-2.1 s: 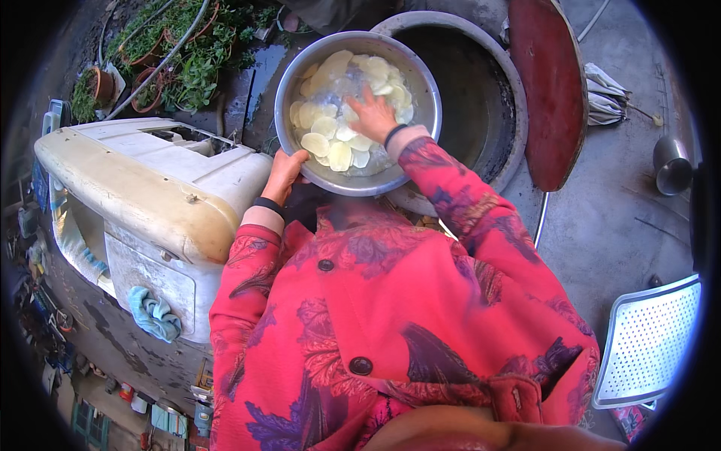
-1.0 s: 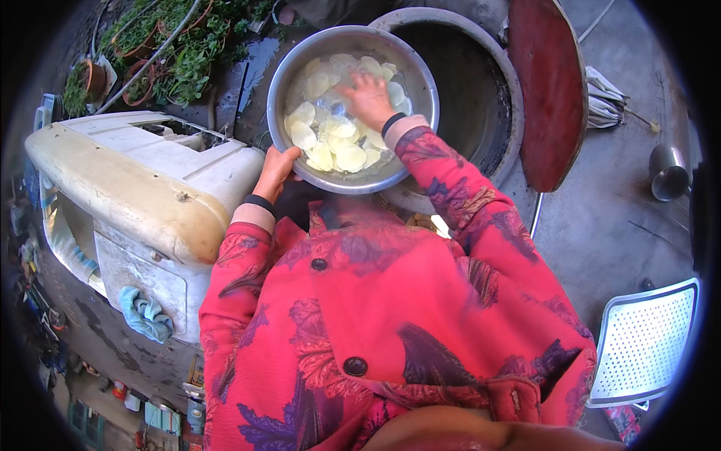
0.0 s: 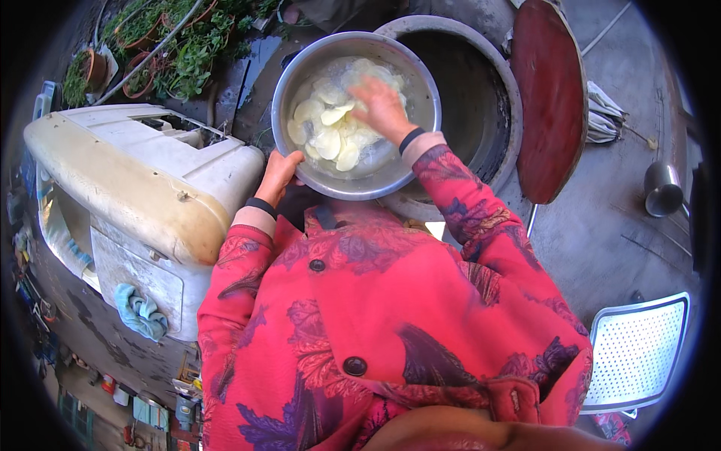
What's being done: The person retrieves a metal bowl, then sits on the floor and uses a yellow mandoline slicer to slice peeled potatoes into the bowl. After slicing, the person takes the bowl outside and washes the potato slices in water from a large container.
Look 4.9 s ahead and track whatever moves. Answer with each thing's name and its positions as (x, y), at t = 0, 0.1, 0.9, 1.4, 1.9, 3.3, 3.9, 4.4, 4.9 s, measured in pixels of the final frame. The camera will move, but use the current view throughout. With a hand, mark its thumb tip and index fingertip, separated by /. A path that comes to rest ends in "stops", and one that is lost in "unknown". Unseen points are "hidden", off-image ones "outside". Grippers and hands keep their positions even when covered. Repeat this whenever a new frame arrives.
large metal bowl: (356, 115) (356, 115) (357, 114) (355, 115) (355, 115) (355, 113) (362, 100) (337, 63) (281, 41)
pile of potato slices: (341, 117) (340, 114) (352, 118) (340, 113) (344, 113) (349, 112) (351, 101) (317, 51) (251, 44)
left hand: (302, 153)/(303, 152) (303, 153)/(303, 151) (304, 152)/(305, 153) (302, 153)/(301, 153) (303, 152)/(302, 154) (302, 150)/(302, 146) (268, 87)/(247, 67) (310, 38)/(323, 7) (306, 31)/(313, 16)
right hand: (353, 115)/(347, 93) (362, 118)/(357, 90) (354, 130)/(344, 100) (344, 140)/(336, 112) (343, 131)/(333, 107) (414, 136)/(412, 138) (429, 137)/(424, 137) (407, 93)/(404, 94) (354, 51)/(353, 56)

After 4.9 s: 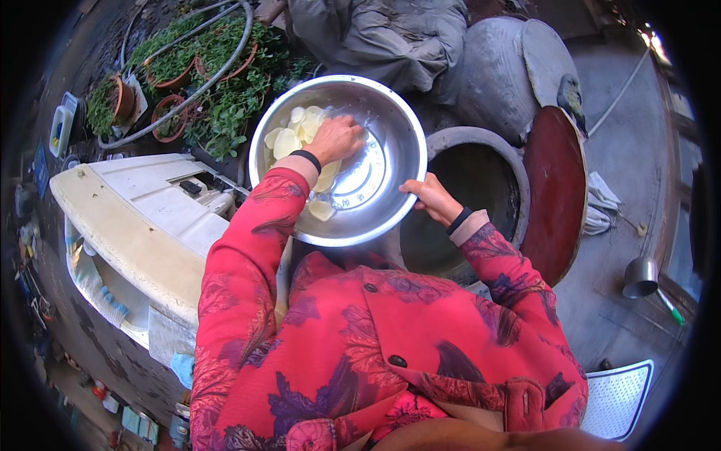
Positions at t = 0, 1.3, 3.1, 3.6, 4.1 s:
large metal bowl: (338, 160) (315, 105) (326, 84) (331, 72) (342, 72)
pile of potato slices: (304, 147) (294, 93) (305, 88) (313, 79) (325, 82)
left hand: (357, 143)/(363, 125) (295, 96)/(294, 67) (310, 87)/(298, 65) (318, 76)/(303, 56) (330, 77)/(314, 57)
right hand: (404, 185)/(401, 185) (375, 101)/(379, 110) (375, 55)/(390, 59) (377, 40)/(388, 45) (384, 40)/(396, 43)

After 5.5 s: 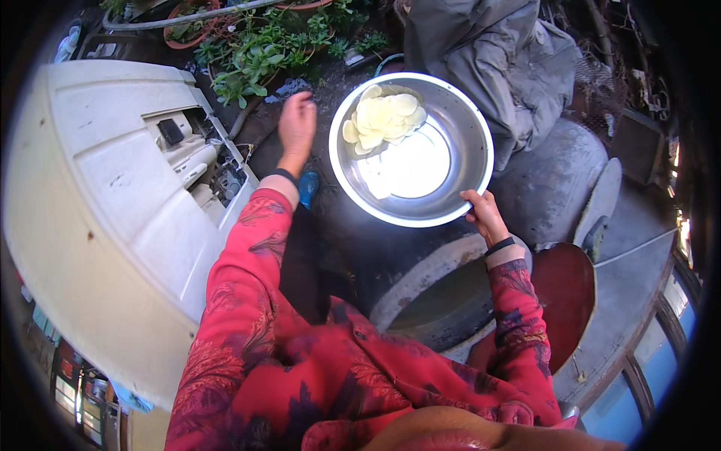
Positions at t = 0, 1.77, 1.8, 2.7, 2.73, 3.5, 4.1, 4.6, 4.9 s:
large metal bowl: (411, 149) (392, 144) (390, 143) (378, 148) (378, 148) (406, 177) (396, 183) (375, 165) (367, 195)
pile of potato slices: (383, 118) (367, 115) (365, 113) (354, 128) (355, 129) (377, 161) (372, 172) (353, 154) (345, 188)
left hand: (316, 110)/(312, 100) (283, 107)/(281, 104) (283, 104)/(281, 101) (354, 133)/(367, 109) (357, 133)/(369, 108) (385, 168)/(397, 137) (379, 183)/(391, 154) (356, 170)/(369, 139) (347, 200)/(361, 171)
right hand: (464, 193)/(461, 195) (442, 193)/(442, 195) (441, 191)/(441, 193) (427, 184)/(422, 178) (429, 185)/(424, 180) (469, 197)/(464, 204) (457, 197)/(454, 202) (437, 182)/(435, 189) (427, 208)/(422, 215)

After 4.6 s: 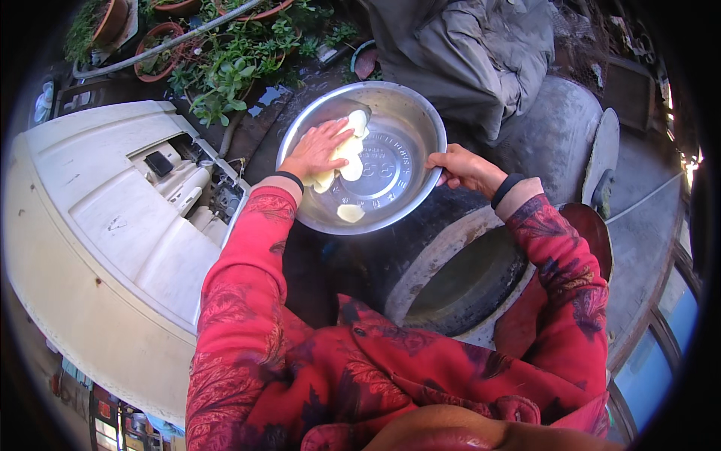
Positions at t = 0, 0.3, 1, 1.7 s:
large metal bowl: (362, 158) (358, 189) (377, 228) hidden
pile of potato slices: (339, 150) (338, 185) (347, 215) hidden
left hand: (345, 165)/(353, 132) (342, 197)/(351, 165) (350, 227)/(365, 193) outside
right hand: (427, 163)/(427, 170) (421, 192)/(419, 200) (452, 244)/(453, 247) outside

